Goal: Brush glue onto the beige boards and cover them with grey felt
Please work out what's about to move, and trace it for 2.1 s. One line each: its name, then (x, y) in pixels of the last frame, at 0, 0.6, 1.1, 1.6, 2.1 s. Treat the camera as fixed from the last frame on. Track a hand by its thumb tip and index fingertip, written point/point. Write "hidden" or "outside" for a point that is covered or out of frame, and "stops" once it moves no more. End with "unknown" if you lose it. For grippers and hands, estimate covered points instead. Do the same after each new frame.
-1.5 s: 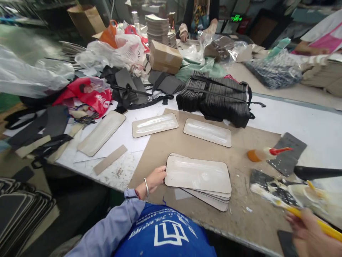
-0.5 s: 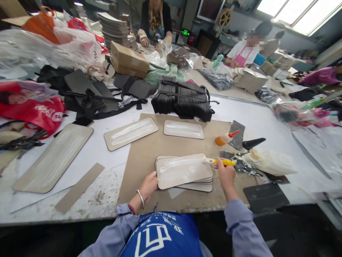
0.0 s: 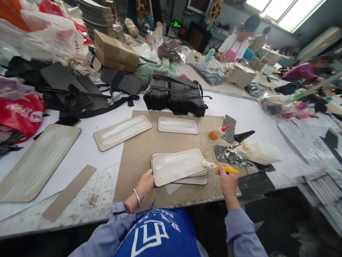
yellow-handled glue brush: (220, 168) (174, 174) (200, 177) (186, 182) (199, 179)
right hand: (219, 164)/(218, 165) (177, 172)/(177, 172) (199, 175)/(201, 175) (184, 181)/(185, 179) (197, 174)/(196, 175)

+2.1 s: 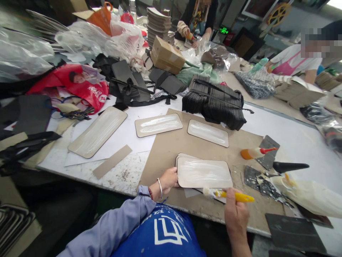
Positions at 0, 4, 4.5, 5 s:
yellow-handled glue brush: (228, 195) (341, 227) (222, 178) hidden
rounded beige board: (204, 173) (145, 101) stops
right hand: (227, 189)/(223, 190) outside/(331, 219) (229, 177)/(223, 177) unknown

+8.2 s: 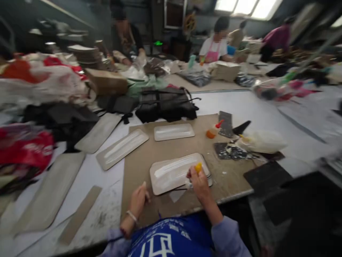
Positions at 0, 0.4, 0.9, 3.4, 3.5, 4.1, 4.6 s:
yellow-handled glue brush: (194, 175) (166, 196) (165, 195) hidden (219, 156) (171, 180) (165, 167)
rounded beige board: (178, 173) (178, 173) (178, 173) hidden (216, 141) (176, 172) (177, 173)
right hand: (189, 170)/(185, 173) (159, 197)/(159, 196) (158, 195)/(159, 195) unknown

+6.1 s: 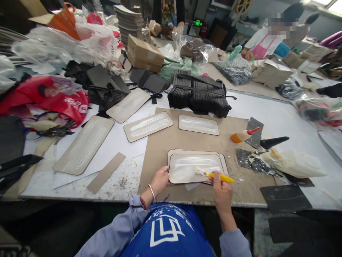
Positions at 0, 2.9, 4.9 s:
yellow-handled glue brush: (214, 176) (225, 170) (239, 182)
rounded beige board: (196, 168) (133, 166) (133, 166)
left hand: (173, 175)/(175, 168) (174, 162)/(173, 163) (192, 161)/(188, 157)
right hand: (214, 173)/(211, 174) (233, 167)/(224, 168) (243, 180)/(234, 179)

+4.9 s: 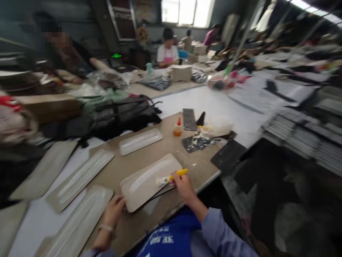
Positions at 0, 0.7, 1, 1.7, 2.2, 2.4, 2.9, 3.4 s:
yellow-handled glue brush: (172, 177) (180, 166) (153, 188) (122, 210) (153, 192) (170, 179) (131, 183) (161, 163)
rounded beige board: (151, 182) (145, 183) stops
left hand: (132, 186)/(131, 184) (120, 204)/(119, 207) stops
right hand: (171, 173)/(171, 176) (178, 163)/(181, 163) (149, 193)/(149, 189) (118, 215)/(120, 211) (152, 188)/(159, 186) (166, 179)/(173, 177) (130, 179)/(136, 179) (157, 162)/(160, 164)

